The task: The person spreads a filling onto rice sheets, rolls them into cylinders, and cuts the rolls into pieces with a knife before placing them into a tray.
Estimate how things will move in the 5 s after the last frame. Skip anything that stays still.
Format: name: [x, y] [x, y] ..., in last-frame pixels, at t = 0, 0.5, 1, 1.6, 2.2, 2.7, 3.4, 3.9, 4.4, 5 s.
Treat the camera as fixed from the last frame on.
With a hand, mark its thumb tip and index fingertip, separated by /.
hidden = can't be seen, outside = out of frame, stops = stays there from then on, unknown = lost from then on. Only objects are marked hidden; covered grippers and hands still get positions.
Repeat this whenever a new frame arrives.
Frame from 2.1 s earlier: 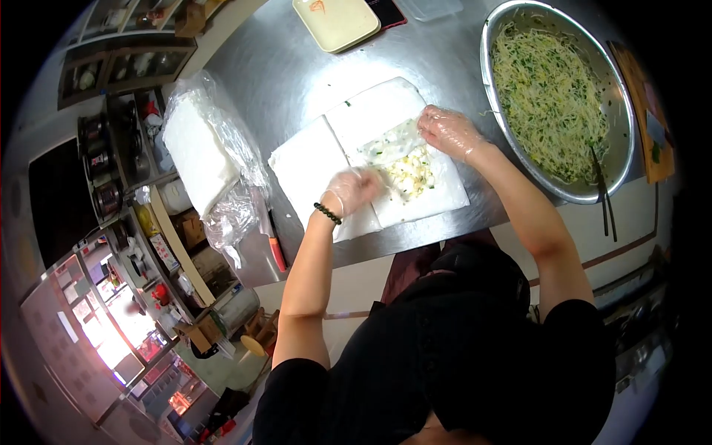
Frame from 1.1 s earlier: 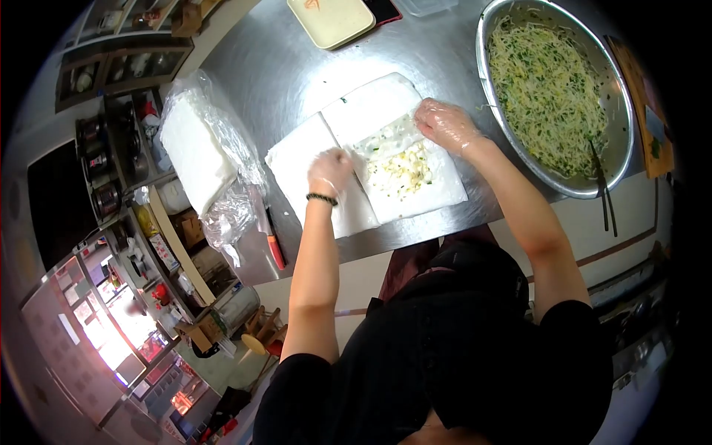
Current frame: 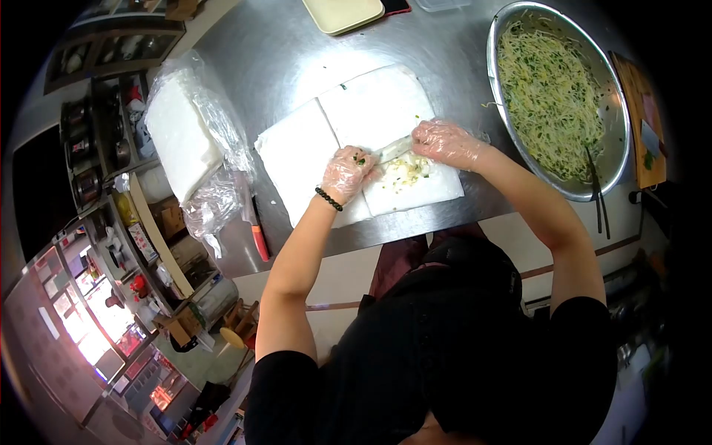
white rice sheet roll: [400, 159] [405, 159] [412, 168] [443, 173] [443, 173] [443, 173] [443, 173] [443, 173] [443, 173] [422, 180]
left hand: [373, 167]/[374, 156] [373, 172]/[374, 155] [378, 185]/[379, 166] [401, 94]/[395, 88] [423, 113]/[414, 107] [415, 155]/[405, 154] [412, 116]/[402, 116] [424, 117]/[415, 116] [452, 155]/[449, 144] [388, 185]/[384, 176]
right hand: [425, 151]/[420, 148] [435, 148]/[428, 145] [457, 140]/[450, 129] [453, 118]/[448, 109] [473, 131]/[470, 126] [459, 127]/[454, 118] [473, 136]/[467, 128] [470, 137]/[465, 127] [471, 136]/[467, 131] [422, 171]/[418, 164]

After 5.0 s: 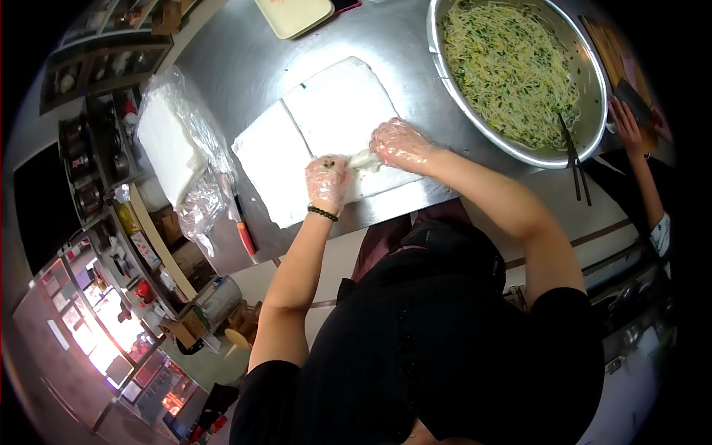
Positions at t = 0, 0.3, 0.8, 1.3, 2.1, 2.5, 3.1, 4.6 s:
white rice sheet roll: [364, 160] [359, 175] [357, 185] [370, 198] [271, 138] [240, 107] [264, 85] [248, 104]
handful of shredded vegetable filling: hidden hidden hidden hidden hidden hidden [480, 87] [362, 130]
left hand: [351, 172]/[346, 164] [348, 187]/[343, 169] [337, 201]/[340, 194] [344, 202]/[343, 192] [282, 149]/[276, 130] [222, 112]/[229, 105] [263, 90]/[252, 78] [350, 154]/[348, 146]
right hand: [380, 155]/[376, 149] [405, 172]/[399, 168] [409, 181]/[402, 174] [408, 190]/[400, 179] [303, 131]/[287, 119] [299, 42]/[297, 28] [487, 91]/[481, 74] [372, 154]/[368, 151]

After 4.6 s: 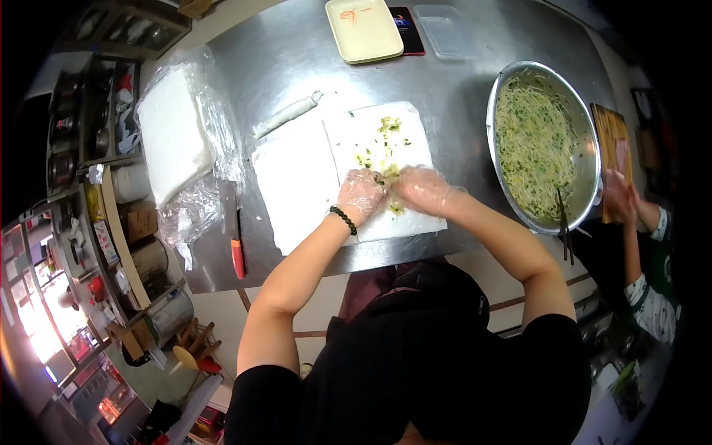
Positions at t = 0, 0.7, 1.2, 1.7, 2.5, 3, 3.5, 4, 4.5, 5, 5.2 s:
white rice sheet roll: [387, 165] [387, 165] [387, 165] [387, 165] [387, 165] [387, 165] [387, 165] [387, 165] [387, 174] [396, 177] [395, 178]
left hand: [382, 194]/[381, 186] [374, 177]/[372, 172] [394, 212]/[389, 204] [347, 142]/[335, 133] [330, 120]/[324, 120] [340, 126]/[335, 126] [342, 128]/[332, 117] [341, 126]/[336, 128] [325, 131]/[317, 122] [357, 149]/[355, 146] [354, 153]/[353, 149]
right hand: [408, 200]/[402, 195] [404, 172]/[394, 161] [411, 199]/[407, 193] [406, 194]/[404, 188] [546, 163]/[540, 154] [405, 164]/[400, 158] [543, 161]/[547, 140] [482, 168]/[485, 147] [349, 133]/[346, 128] [391, 114]/[377, 108] [405, 124]/[401, 123]

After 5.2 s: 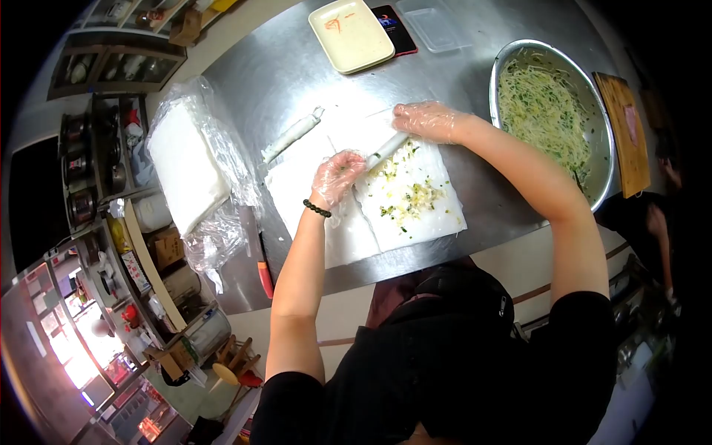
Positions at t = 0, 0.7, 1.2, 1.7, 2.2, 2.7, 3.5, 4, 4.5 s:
white rice sheet roll: [408, 185] [412, 195] [407, 206] [406, 205] [410, 210] [415, 219] [426, 239] [328, 148] [297, 134]
handful of shredded vegetable filling: [406, 185] [406, 185] [411, 219] [412, 220] hidden hidden hidden hidden hidden
left hand: [362, 166]/[362, 162] [379, 196]/[379, 184] [392, 219]/[391, 214] [377, 216]/[375, 204] [372, 231]/[373, 221] [383, 237]/[383, 226] [412, 256]/[405, 235] [320, 167]/[311, 148] [262, 147]/[265, 145]
right hand: [408, 130]/[405, 128] [421, 177]/[421, 175] [431, 204]/[429, 202] [446, 200]/[439, 193] [451, 195]/[447, 190] [449, 213]/[449, 205] [454, 242]/[449, 227] [349, 148]/[336, 131] [520, 67]/[530, 60]

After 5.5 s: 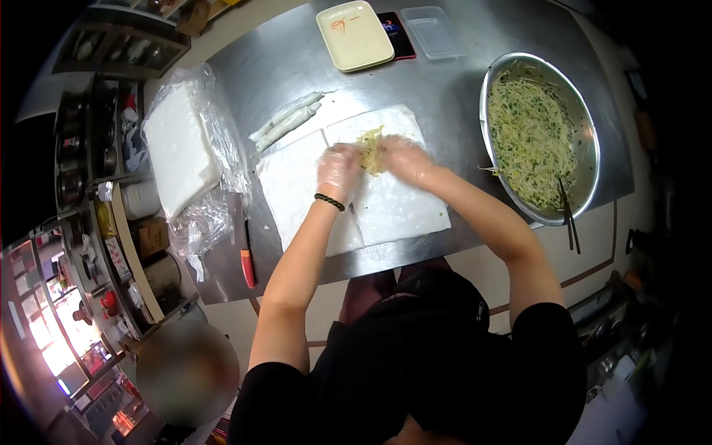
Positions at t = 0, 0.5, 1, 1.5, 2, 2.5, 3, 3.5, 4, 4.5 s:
handful of shredded vegetable filling: [372, 151] [374, 157] [387, 168] [390, 175] [382, 164] stops
left hand: [357, 155]/[354, 151] [382, 197]/[380, 186] [381, 176]/[385, 160] [391, 142]/[390, 134] [401, 214]/[407, 199] [331, 142]/[328, 136] [330, 133]/[324, 137] [326, 125]/[322, 129] [339, 138]/[333, 131] [334, 130]/[324, 125]
right hand: [382, 153]/[380, 146] [393, 183]/[382, 167] [419, 209]/[412, 203] [458, 187]/[454, 178] [497, 181]/[496, 171] [383, 139]/[374, 130] [393, 226]/[382, 207] [412, 223]/[407, 204] [418, 222]/[414, 207] [418, 222]/[413, 208]

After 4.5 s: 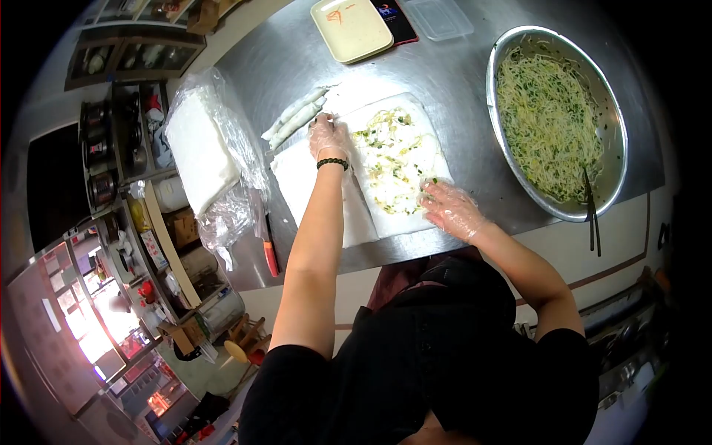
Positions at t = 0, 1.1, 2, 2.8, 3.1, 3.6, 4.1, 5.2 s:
left hand: [340, 124]/[331, 119] [343, 122]/[338, 120] [348, 115]/[344, 118] [350, 115]/[344, 114] [349, 119]/[344, 120] [353, 119]/[347, 121] [356, 125]/[350, 125] [339, 121]/[343, 115]
right hand: [428, 215]/[424, 200] [407, 194]/[401, 180] [412, 200]/[408, 187] [377, 100]/[373, 96] [414, 130]/[410, 124] [447, 149]/[444, 143] [362, 117]/[363, 116] [364, 120]/[366, 118]

